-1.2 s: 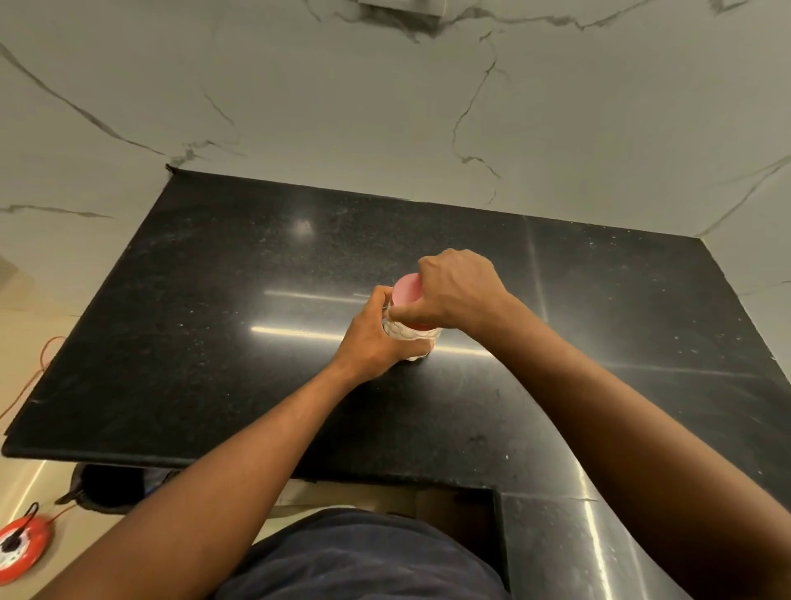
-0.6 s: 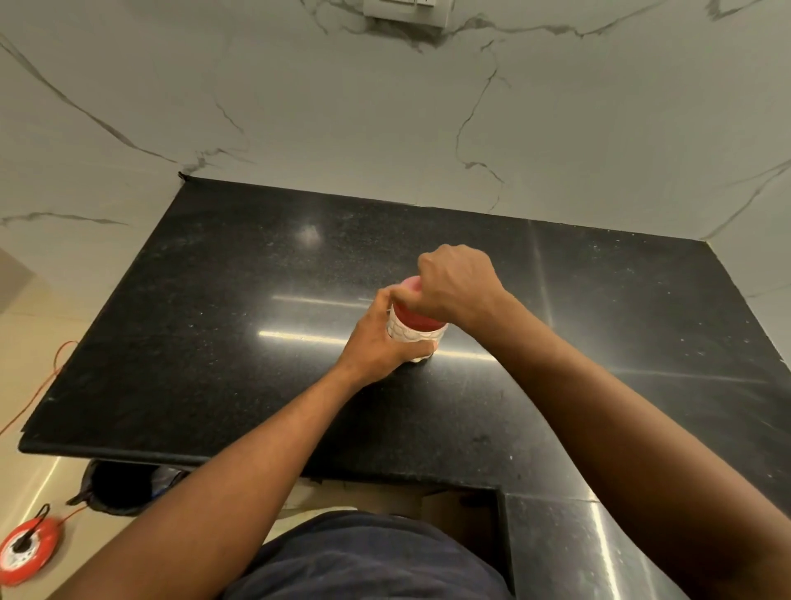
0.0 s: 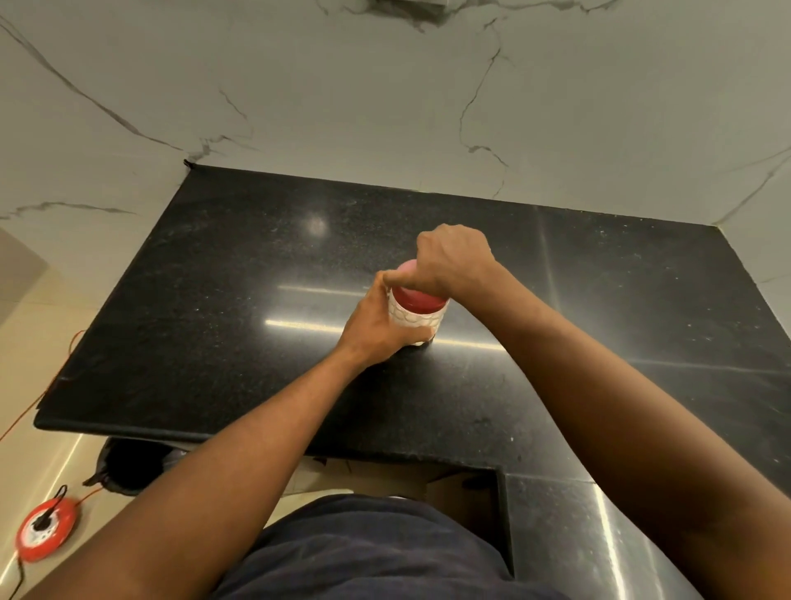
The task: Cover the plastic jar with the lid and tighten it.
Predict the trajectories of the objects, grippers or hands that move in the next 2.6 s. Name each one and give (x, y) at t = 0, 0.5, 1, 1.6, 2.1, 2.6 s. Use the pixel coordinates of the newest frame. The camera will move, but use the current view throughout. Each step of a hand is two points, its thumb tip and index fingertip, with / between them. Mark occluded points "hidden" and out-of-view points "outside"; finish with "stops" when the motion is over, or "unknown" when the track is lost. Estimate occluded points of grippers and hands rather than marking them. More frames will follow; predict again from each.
left hand: (436, 332)/(406, 277) (435, 332)/(402, 287) (431, 336)/(398, 287) (432, 336)/(393, 293) (432, 339)/(391, 295) (432, 341)/(392, 289)
right hand: (380, 273)/(435, 267) (394, 251)/(451, 273) (388, 262)/(433, 269) (375, 284)/(433, 283) (373, 281)/(425, 285) (395, 312)/(383, 266)

